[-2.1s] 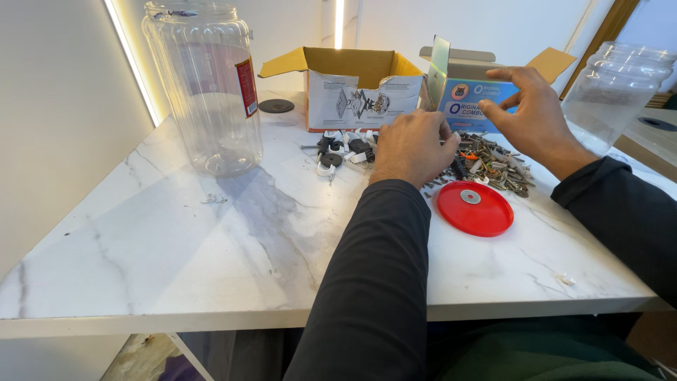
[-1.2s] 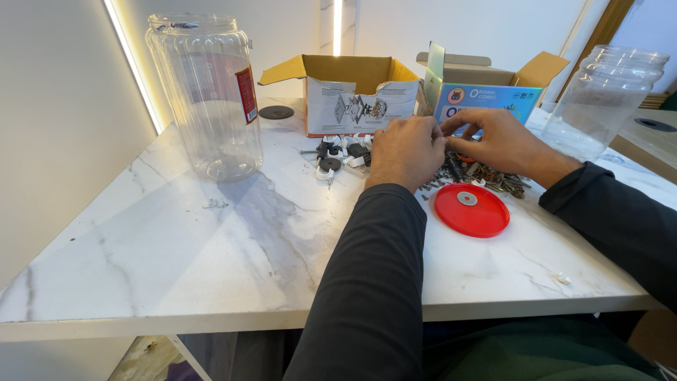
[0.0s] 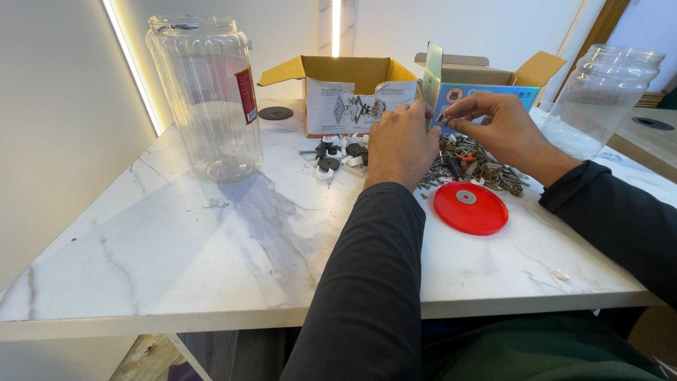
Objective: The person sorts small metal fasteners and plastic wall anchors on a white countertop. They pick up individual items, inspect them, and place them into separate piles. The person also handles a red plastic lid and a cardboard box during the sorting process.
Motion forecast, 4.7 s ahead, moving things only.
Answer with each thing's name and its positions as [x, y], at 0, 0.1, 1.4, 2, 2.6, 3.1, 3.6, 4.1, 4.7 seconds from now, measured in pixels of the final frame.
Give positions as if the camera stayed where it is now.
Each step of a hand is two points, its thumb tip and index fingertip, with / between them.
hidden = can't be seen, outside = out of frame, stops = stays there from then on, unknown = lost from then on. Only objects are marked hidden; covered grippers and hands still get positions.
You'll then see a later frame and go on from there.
narrow silver metal strip: [436, 120] [438, 116] [399, 52] [408, 67] [369, 57] hidden hidden hidden hidden
left hand: [438, 130]/[427, 118] [440, 124]/[429, 112] [404, 84]/[394, 68] [417, 100]/[405, 79] [395, 98]/[369, 65] [398, 115]/[370, 75] [423, 149]/[416, 138] [426, 149]/[419, 140] [422, 139]/[418, 136]
right hand: [454, 127]/[448, 118] [451, 124]/[446, 111] [456, 111]/[454, 97] [448, 121]/[449, 95] [454, 118]/[454, 85] [453, 121]/[453, 95] [449, 149]/[442, 139] stops

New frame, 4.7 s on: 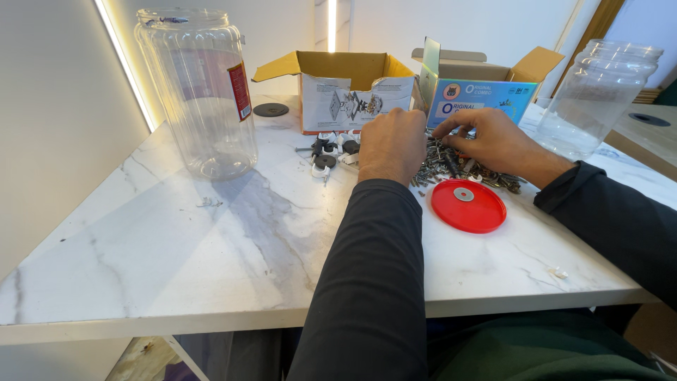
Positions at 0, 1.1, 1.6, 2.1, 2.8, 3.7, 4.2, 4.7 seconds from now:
round black plastic knob: hidden hidden hidden hidden [447, 94] [472, 78] [460, 89] [433, 69]
left hand: [418, 136]/[415, 132] [439, 71]/[431, 83] [448, 67]/[435, 80] [449, 61]/[435, 78] [428, 80]/[423, 80] [453, 90]/[442, 89] [456, 101]/[452, 96] [425, 76]/[421, 75]
right hand: [446, 143]/[436, 134] [427, 151]/[424, 131] [427, 146]/[420, 112] [428, 144]/[424, 111] [457, 97]/[449, 82] [490, 65]/[468, 81] [471, 78]/[454, 87] [469, 82]/[448, 78]

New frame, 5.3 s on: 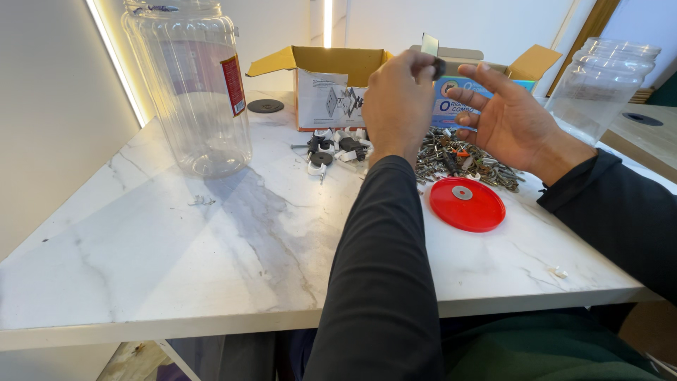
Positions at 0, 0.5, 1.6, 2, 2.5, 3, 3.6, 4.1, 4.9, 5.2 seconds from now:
round black plastic knob: [437, 68] [450, 92] hidden hidden hidden hidden hidden hidden hidden hidden
small metal latch piece: hidden hidden hidden hidden hidden hidden [484, 74] [458, 91] [358, 54] hidden
left hand: [429, 67]/[428, 62] [439, 87]/[447, 79] [443, 126]/[442, 127] [428, 141]/[427, 130] [417, 142]/[419, 139] [421, 130]/[426, 131] [423, 132]/[434, 128] [450, 99]/[438, 95] [364, 62]/[359, 58] [377, 85]/[360, 78]
right hand: [485, 68]/[463, 72] [458, 95]/[449, 81] [486, 90]/[486, 79] [480, 103]/[482, 89] [448, 151]/[441, 141] [451, 143]/[440, 137] [491, 80]/[488, 70] [475, 94]/[477, 87] [456, 105]/[453, 110] [454, 112]/[451, 114]

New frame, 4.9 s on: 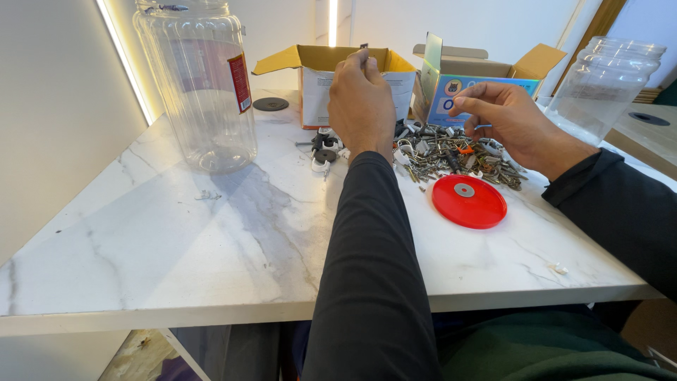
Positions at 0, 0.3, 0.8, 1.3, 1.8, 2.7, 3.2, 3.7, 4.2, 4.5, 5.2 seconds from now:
left hand: [369, 59]/[363, 55] [382, 82]/[365, 75] [424, 133]/[409, 123] [395, 131]/[396, 123] [433, 136]/[422, 120] [416, 131]/[423, 129] [435, 108]/[435, 94] [437, 92]/[437, 78] [429, 121]/[428, 102] [447, 116]/[446, 109] [434, 111]/[434, 107]
right hand: [460, 102]/[457, 107] [458, 109]/[455, 112] [449, 126]/[446, 119] [438, 148]/[428, 127] [450, 139]/[440, 126] [449, 146]/[435, 138] [440, 135]/[436, 107] [447, 117]/[441, 106] [451, 124]/[449, 114] [449, 123]/[448, 113] [444, 123]/[437, 114]

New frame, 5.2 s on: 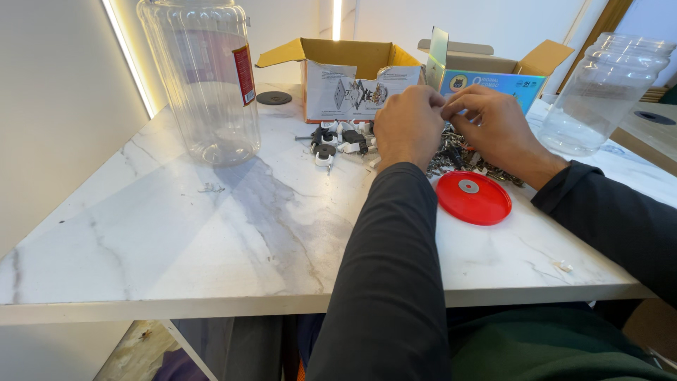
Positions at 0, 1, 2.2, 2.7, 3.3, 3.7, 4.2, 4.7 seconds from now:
flat metal plate with holes: hidden hidden [404, 54] [381, 54] hidden hidden hidden hidden
left hand: [441, 109]/[440, 105] [429, 135]/[421, 126] [417, 94]/[395, 59] [409, 102]/[372, 61] [415, 110]/[397, 97] [418, 138]/[411, 126] [421, 136]/[419, 129] [462, 145]/[438, 143]
right hand: [451, 121]/[443, 112] [447, 143]/[439, 139] [460, 110]/[460, 102] [457, 116]/[455, 107] [440, 146]/[435, 132] [438, 151]/[430, 144] [453, 160]/[451, 149] [459, 168]/[451, 159]

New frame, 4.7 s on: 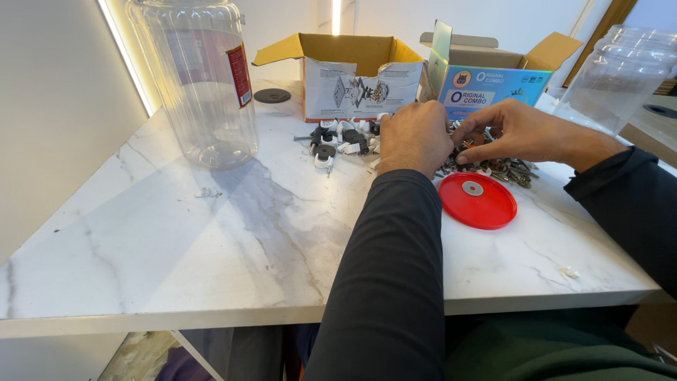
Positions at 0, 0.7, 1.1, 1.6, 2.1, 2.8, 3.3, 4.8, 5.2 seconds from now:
long black plastic piece: hidden hidden hidden hidden hidden hidden [467, 110] [472, 73] [421, 51]
left hand: [465, 140]/[440, 137] [455, 143]/[446, 134] [453, 143]/[444, 140] [470, 133]/[443, 139] [450, 130]/[444, 131] [452, 113]/[443, 117] [455, 116]/[455, 114] [456, 76]/[455, 72] [408, 52]/[407, 45]
right hand: [462, 163]/[453, 153] [471, 160]/[456, 156] [465, 170]/[450, 162] [461, 158]/[451, 147] [465, 156]/[447, 147] [459, 148]/[452, 134] [463, 130]/[457, 124] [486, 75]/[481, 63] [481, 77]/[469, 65]

